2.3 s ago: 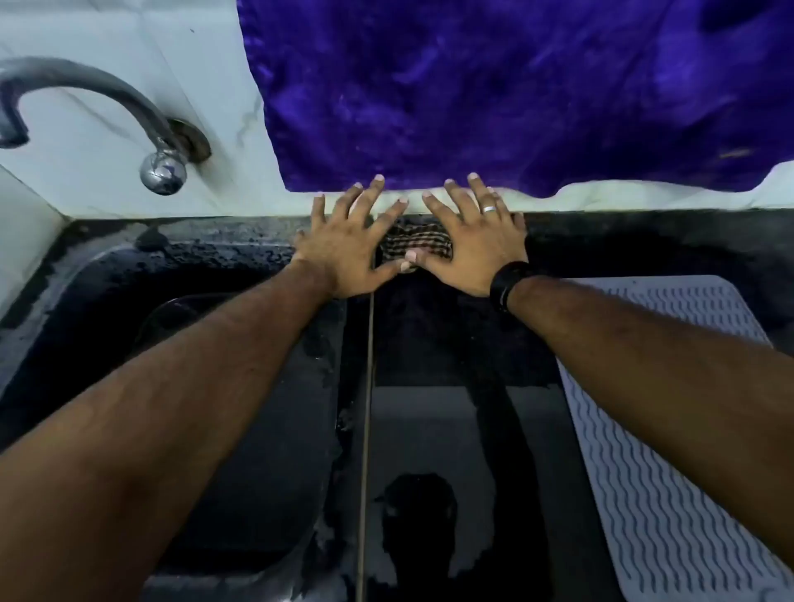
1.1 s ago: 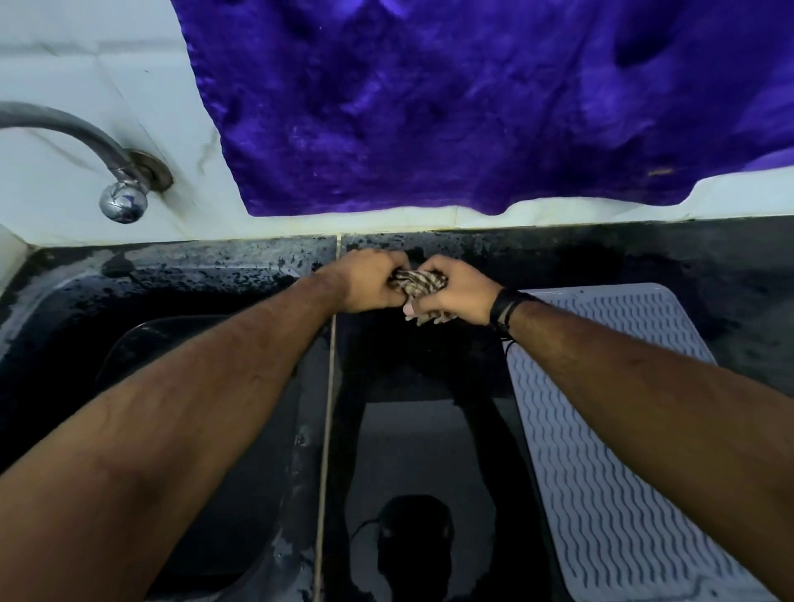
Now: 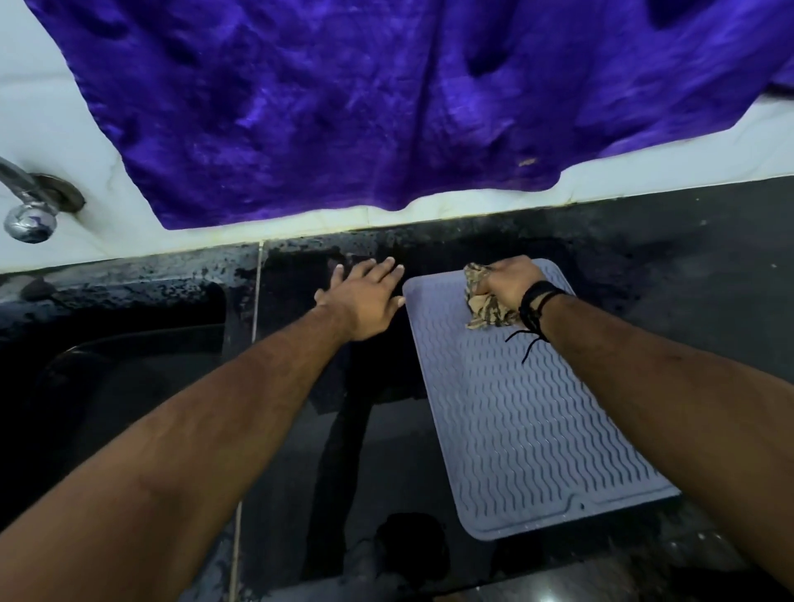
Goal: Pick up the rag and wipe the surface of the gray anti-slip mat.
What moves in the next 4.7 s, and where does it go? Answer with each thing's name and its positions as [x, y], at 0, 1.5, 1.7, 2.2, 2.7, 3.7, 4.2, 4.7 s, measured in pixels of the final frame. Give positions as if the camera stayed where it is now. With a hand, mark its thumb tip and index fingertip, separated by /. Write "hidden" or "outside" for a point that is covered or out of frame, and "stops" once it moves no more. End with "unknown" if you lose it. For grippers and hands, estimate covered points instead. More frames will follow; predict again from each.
brown checkered rag: [486, 302] [430, 280] [424, 284] [424, 283] [426, 293] [429, 310] stops
left hand: [400, 298]/[398, 265] [407, 319]/[402, 285] [406, 320]/[401, 284] [408, 321]/[403, 289] [408, 322]/[403, 289] [407, 321]/[403, 287] [403, 299]/[404, 288] [406, 298]/[409, 277]
right hand: [480, 281]/[476, 282] [420, 298]/[421, 272] [408, 316]/[411, 272] [415, 296]/[407, 275] [417, 312]/[409, 289] [428, 324]/[415, 309] [427, 326]/[414, 301] [431, 327]/[413, 309]

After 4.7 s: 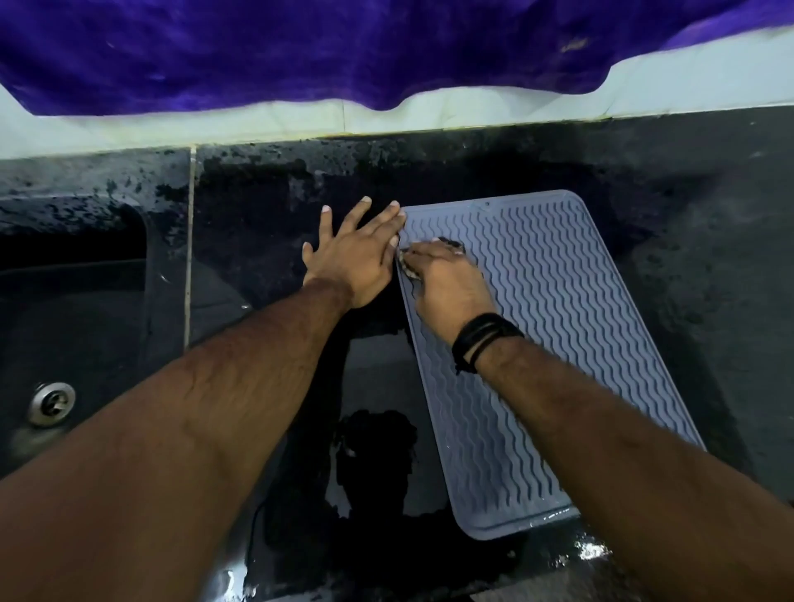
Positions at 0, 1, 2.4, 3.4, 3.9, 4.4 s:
brown checkered rag: [429, 257] [428, 271] [434, 317] [434, 312] [436, 339] [442, 377]
right hand: [427, 278]/[405, 252] [423, 293]/[407, 274] [433, 340]/[415, 313] [430, 336]/[413, 307] [434, 366]/[419, 336] [448, 410]/[428, 375]

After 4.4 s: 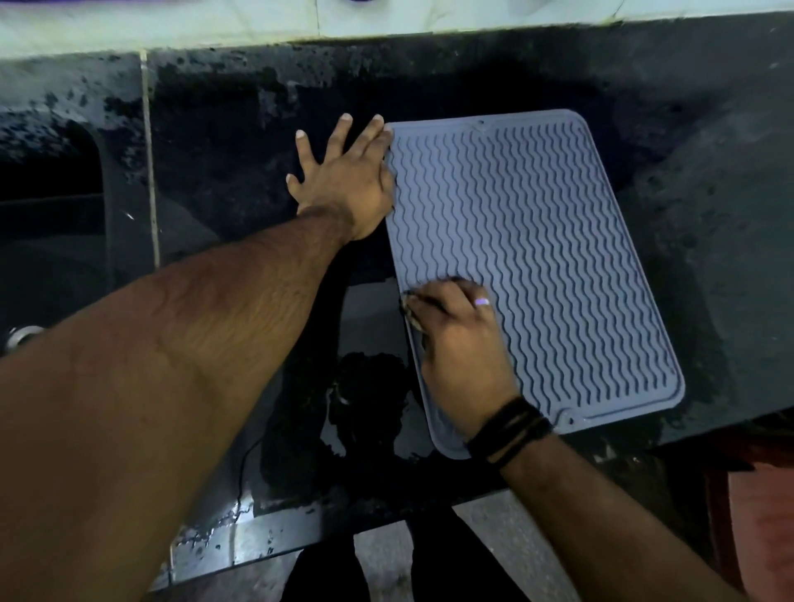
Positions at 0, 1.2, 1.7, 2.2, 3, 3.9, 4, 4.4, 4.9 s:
brown checkered rag: [432, 304] [439, 345] [447, 394] [454, 421] [461, 437] [495, 275] [483, 219] [426, 128] [430, 137]
left hand: [382, 168]/[384, 129] [381, 169]/[384, 129] [382, 168]/[386, 129] [383, 168]/[385, 128] [381, 168]/[385, 129] [392, 163]/[390, 118] [402, 168]/[396, 120] stops
right hand: [438, 336]/[417, 303] [446, 369]/[426, 338] [458, 419]/[435, 383] [466, 455]/[440, 412] [473, 475]/[446, 433] [500, 295]/[482, 252] [491, 237]/[475, 197] [421, 146]/[408, 117] [423, 152]/[414, 134]

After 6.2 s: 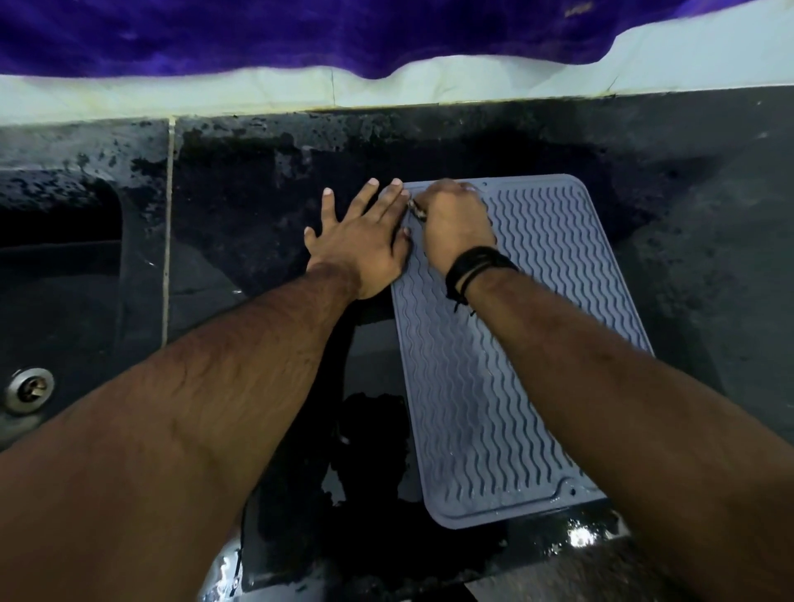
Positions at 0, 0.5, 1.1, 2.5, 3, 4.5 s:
brown checkered rag: [434, 204] [436, 229] [439, 258] [441, 274] [444, 296] [457, 361]
right hand: [433, 204]/[423, 201] [436, 231]/[421, 222] [442, 276]/[421, 257] [442, 288]/[423, 269] [446, 315]/[429, 292] [462, 388]/[444, 356]

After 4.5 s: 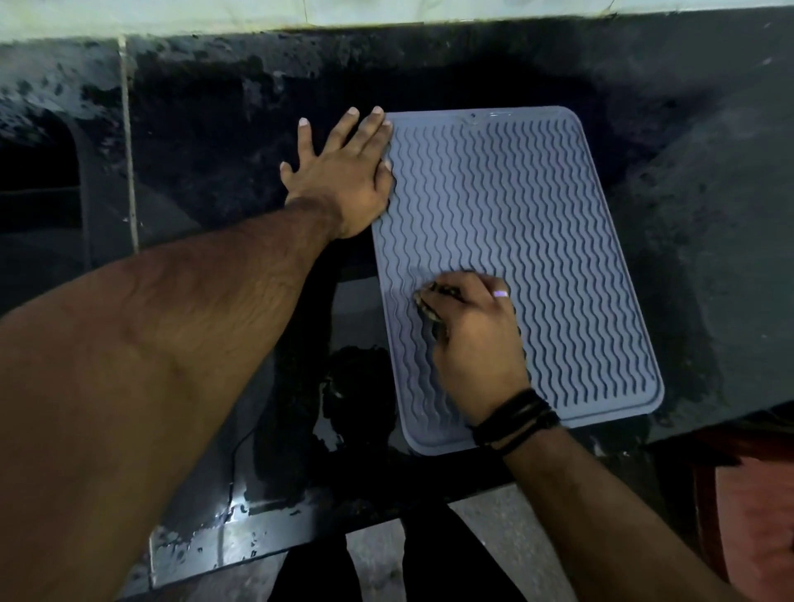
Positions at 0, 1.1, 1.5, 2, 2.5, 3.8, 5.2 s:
brown checkered rag: [443, 299] [463, 389] [469, 418] [474, 431] [490, 448] [441, 120] [443, 140]
left hand: [386, 164]/[382, 121] [385, 162]/[382, 119] [385, 163]/[382, 120] [384, 162]/[381, 120] [384, 160]/[381, 116] [406, 171]/[406, 127] [404, 173]/[403, 129]
right hand: [447, 325]/[429, 295] [476, 415]/[451, 386] [481, 459]/[455, 419] [488, 463]/[459, 429] [497, 463]/[467, 437] [439, 120]/[428, 113] [440, 142]/[428, 132]

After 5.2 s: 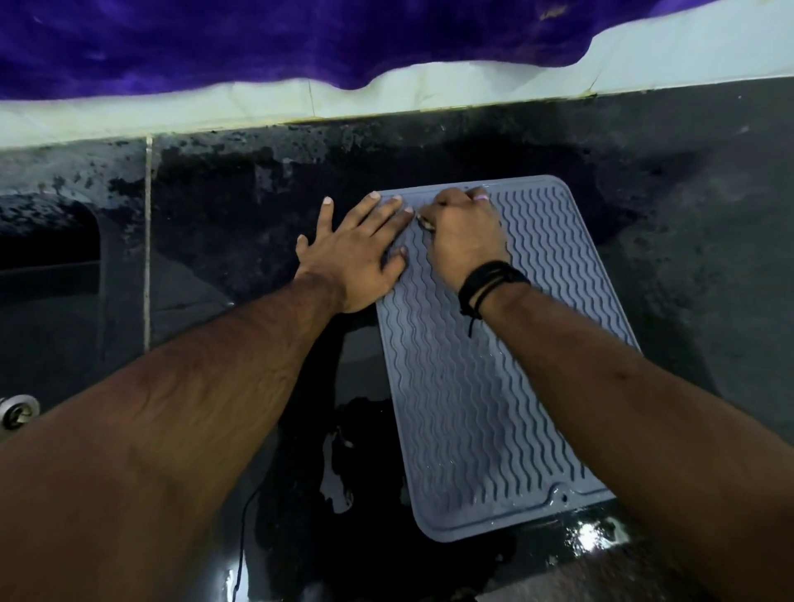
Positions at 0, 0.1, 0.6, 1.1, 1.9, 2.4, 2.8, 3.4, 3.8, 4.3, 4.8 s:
brown checkered rag: [440, 216] [442, 229] [448, 250] [452, 268] [453, 269] [459, 297] [459, 295] [469, 340] [472, 352] [480, 379] [489, 401]
right hand: [438, 219]/[426, 208] [443, 236]/[427, 219] [450, 260]/[434, 239] [456, 281]/[438, 255] [458, 280]/[439, 261] [461, 312]/[444, 287] [464, 312]/[443, 286] [477, 370]/[459, 336] [481, 379]/[462, 347] [488, 405]/[470, 372] [500, 425]/[477, 396]

